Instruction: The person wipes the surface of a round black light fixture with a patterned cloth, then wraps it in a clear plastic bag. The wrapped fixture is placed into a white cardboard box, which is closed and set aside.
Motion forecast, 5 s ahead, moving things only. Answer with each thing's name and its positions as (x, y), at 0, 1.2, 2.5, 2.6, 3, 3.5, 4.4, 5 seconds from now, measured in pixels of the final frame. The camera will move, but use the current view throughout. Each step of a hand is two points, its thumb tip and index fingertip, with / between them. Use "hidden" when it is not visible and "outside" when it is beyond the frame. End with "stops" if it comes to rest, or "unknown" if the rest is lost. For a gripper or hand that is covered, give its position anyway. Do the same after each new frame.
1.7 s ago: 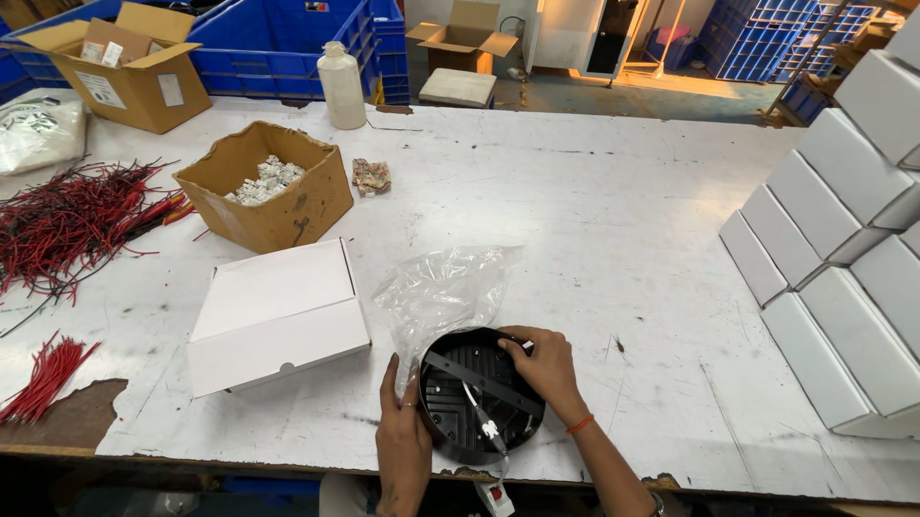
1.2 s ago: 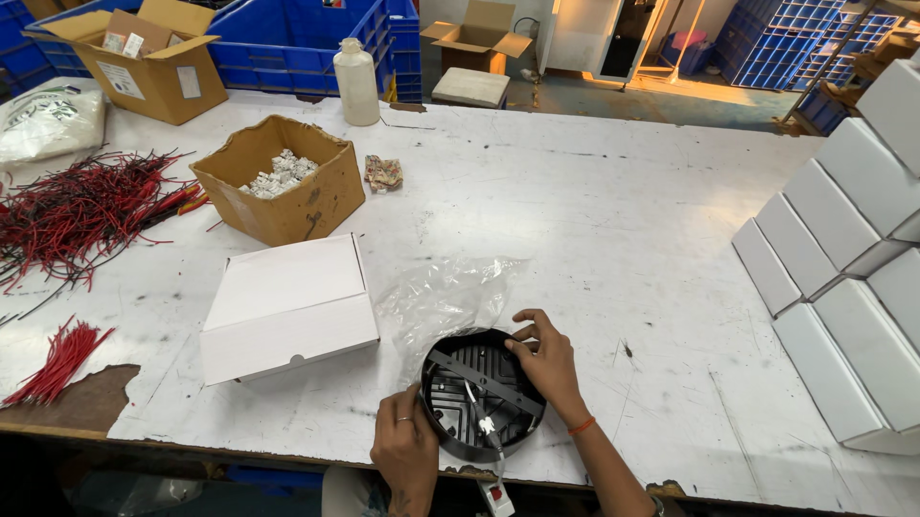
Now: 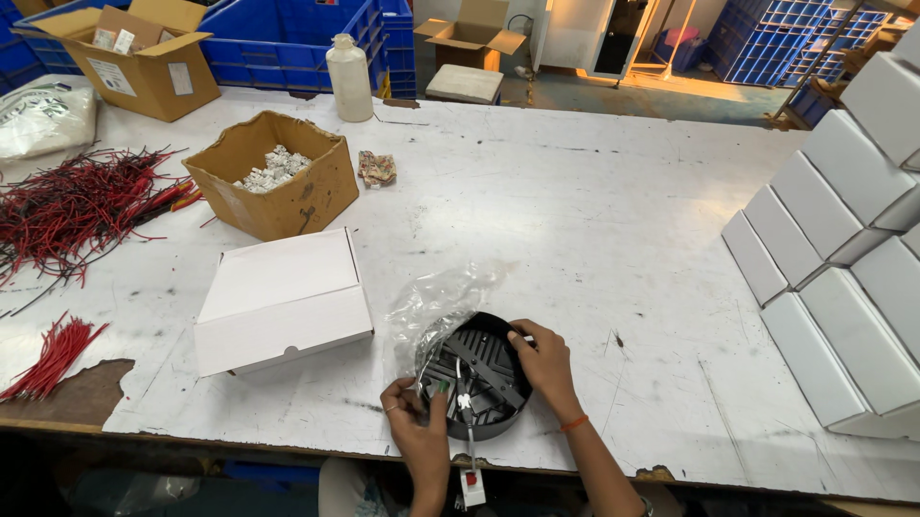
round black light fixture: (476, 376) (479, 379) (514, 374) (514, 375) (514, 377) (508, 366) (495, 369) (470, 359)
clear plastic bag: (438, 309) (465, 317) (524, 312) (523, 316) (516, 309) (507, 315) (484, 318) (471, 284)
left hand: (442, 390)/(417, 379) (423, 366)/(420, 374) (447, 359)/(446, 354) (447, 366)/(444, 361) (448, 381)/(445, 375) (473, 414)/(469, 410) (447, 376)/(436, 342) (421, 368)/(420, 334)
right hand: (510, 332)/(509, 326) (511, 325)/(512, 319) (558, 342)/(559, 338) (552, 343)/(550, 350) (548, 339)/(551, 335) (549, 336)/(550, 320) (552, 329)/(540, 332) (541, 338)/(536, 351)

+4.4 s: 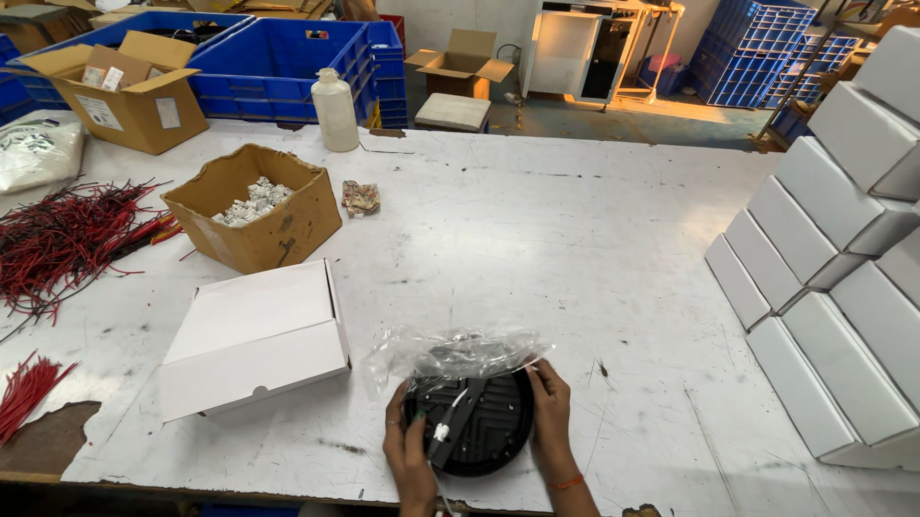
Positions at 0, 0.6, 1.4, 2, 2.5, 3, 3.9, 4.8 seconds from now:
round black light fixture: (469, 408) (441, 398) (454, 398) (460, 403) (454, 386) (452, 381) (489, 358) (499, 345)
clear plastic bag: (457, 353) (443, 319) (463, 318) (478, 326) (479, 375) (483, 370) (489, 356) (499, 357)
left hand: (417, 417)/(408, 380) (390, 410)/(390, 372) (405, 415)/(400, 373) (406, 417)/(398, 376) (403, 418)/(384, 384) (406, 401)/(386, 387) (431, 421)/(435, 433) (451, 429)/(445, 427)
right hand: (528, 364)/(516, 367) (516, 374)/(511, 387) (521, 385)/(512, 372) (533, 390)/(524, 394) (462, 484)/(458, 479) (455, 453)/(470, 428) (498, 409)/(515, 395) (541, 413)/(533, 395)

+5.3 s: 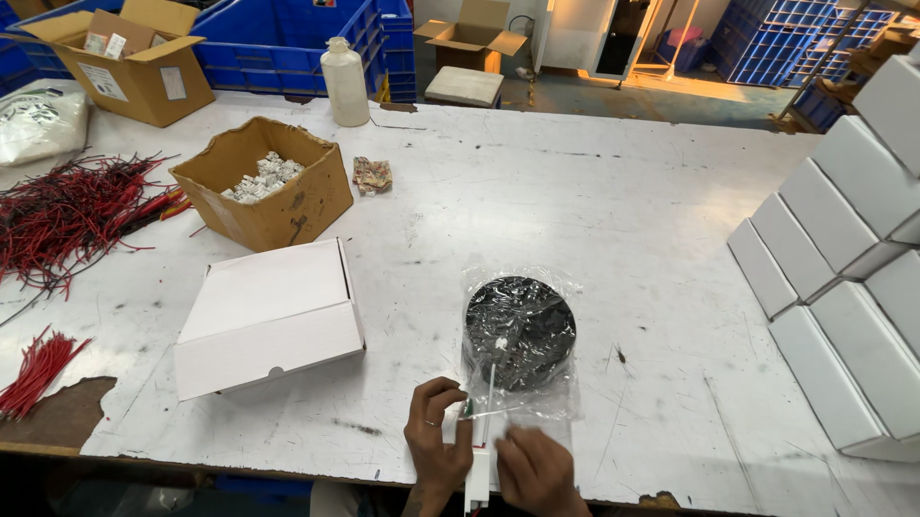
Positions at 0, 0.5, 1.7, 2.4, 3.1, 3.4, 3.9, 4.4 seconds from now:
round black light fixture: (519, 332) (519, 343) (518, 336) (517, 357) stops
clear plastic bag: (519, 349) (526, 367) (546, 378) (521, 376) (514, 361) (513, 358) stops
left hand: (464, 410)/(459, 396) (517, 462)/(518, 458) (509, 437)/(525, 387) (510, 462)/(514, 406) (514, 429)/(522, 405) (513, 426)/(514, 390) (505, 429)/(519, 383) (503, 416)/(519, 386)
right hand: (502, 447)/(503, 439) (508, 402)/(515, 368) (640, 436)/(687, 420) (557, 410)/(553, 389) (524, 412)/(519, 378) (512, 433)/(521, 382) (502, 422)/(525, 387) (503, 409)/(521, 401)

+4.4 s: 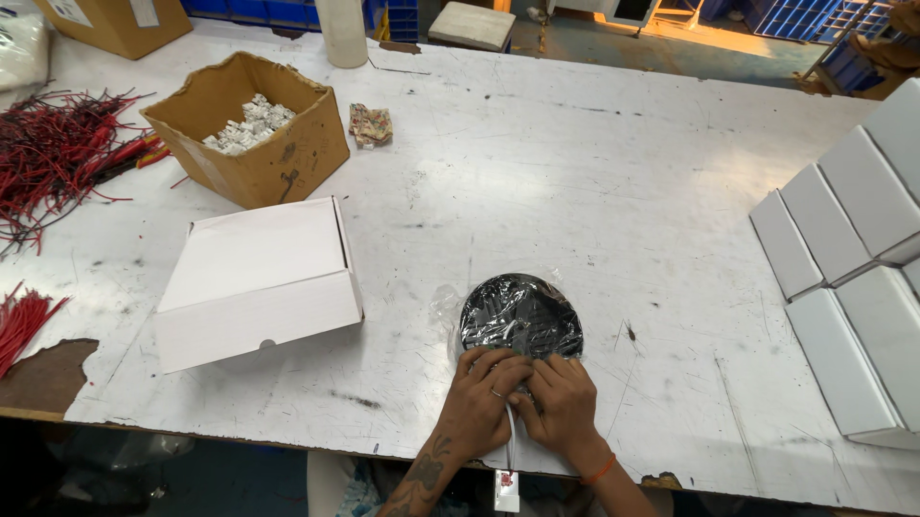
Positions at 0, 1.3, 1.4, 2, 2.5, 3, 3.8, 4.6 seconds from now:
round black light fixture: (520, 332) (518, 334) (519, 334) (518, 336) (517, 343) (519, 346) (520, 367) (520, 367)
clear plastic bag: (517, 335) (515, 337) (516, 337) (515, 339) (517, 353) (534, 372) (533, 390) (532, 386)
left hand: (507, 397)/(526, 369) (501, 425)/(520, 365) (505, 420)/(520, 363) (524, 416)/(523, 368) (522, 403)/(518, 385) (501, 413)/(512, 381) (488, 407)/(489, 389) (468, 438)/(460, 440)
right hand: (508, 391)/(526, 382) (519, 415)/(522, 379) (515, 414)/(526, 373) (516, 409)/(523, 374) (574, 365)/(573, 361) (596, 433)/(606, 426) (529, 483)/(517, 471) outside/(487, 491)

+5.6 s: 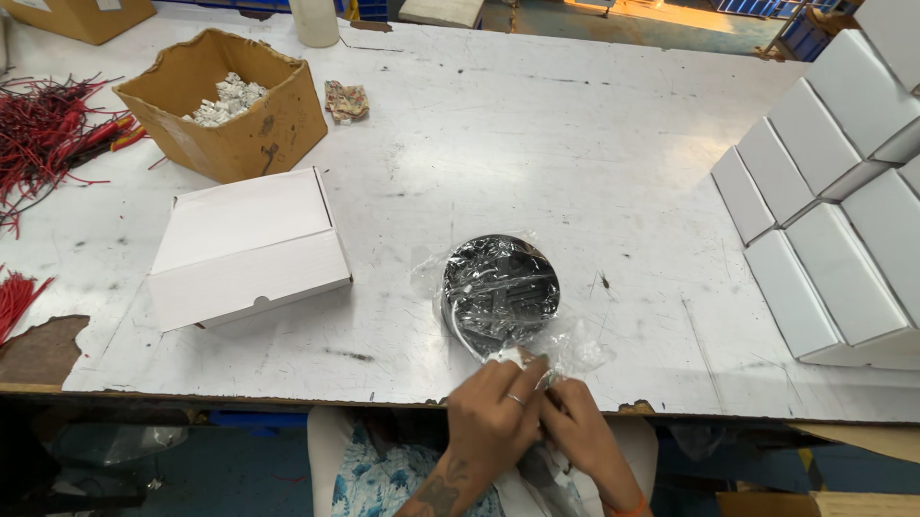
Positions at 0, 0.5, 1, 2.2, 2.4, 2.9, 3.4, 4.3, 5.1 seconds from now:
round black light fixture: (500, 294) (495, 293) (494, 290) (495, 288) (498, 288) (490, 284) (491, 282) stops
left hand: (535, 384)/(540, 357) (556, 407)/(569, 381) (559, 407)/(570, 385) (556, 400)/(567, 376) (551, 394)/(565, 369) (556, 386)/(566, 361) (571, 405)/(578, 390) (565, 403)/(571, 387) (560, 408)/(570, 388)
right hand: (531, 389)/(524, 380) (514, 352)/(504, 328) (524, 305)/(534, 276) (506, 301)/(515, 266) (522, 297)/(532, 280) (506, 326)/(505, 297) (474, 303)/(478, 270) (481, 311)/(493, 296) (473, 332)/(482, 312)

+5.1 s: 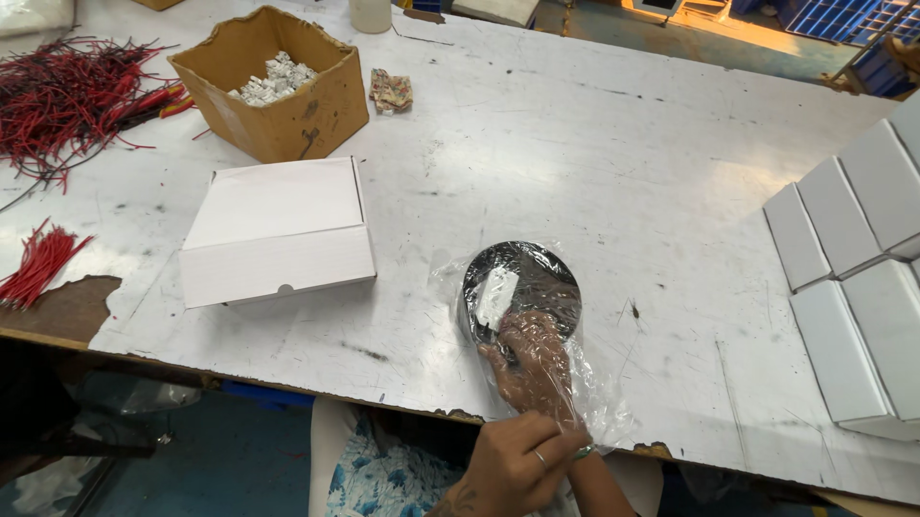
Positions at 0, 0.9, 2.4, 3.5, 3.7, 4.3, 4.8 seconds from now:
round black light fixture: (519, 300) (522, 301) (527, 299) (476, 334) (472, 325) hidden hidden
clear plastic bag: (532, 345) (533, 344) (519, 307) (470, 355) (462, 337) hidden hidden
white cardboard box with hinged lid: (279, 233) (279, 233) (279, 233) (472, 334) (471, 346) (469, 337) (463, 333)
left hand: (570, 451)/(584, 433) (509, 319)/(506, 283) (481, 360)/(486, 315) (481, 237)/(473, 219) (494, 287)/(501, 270) (446, 403)/(463, 365) (390, 357)/(370, 314)
right hand: (487, 351)/(499, 332) (520, 376)/(504, 346) (507, 358)/(539, 320) (488, 423)/(491, 400) (447, 382)/(461, 359) (531, 424)/(544, 392) (528, 368)/(537, 340)

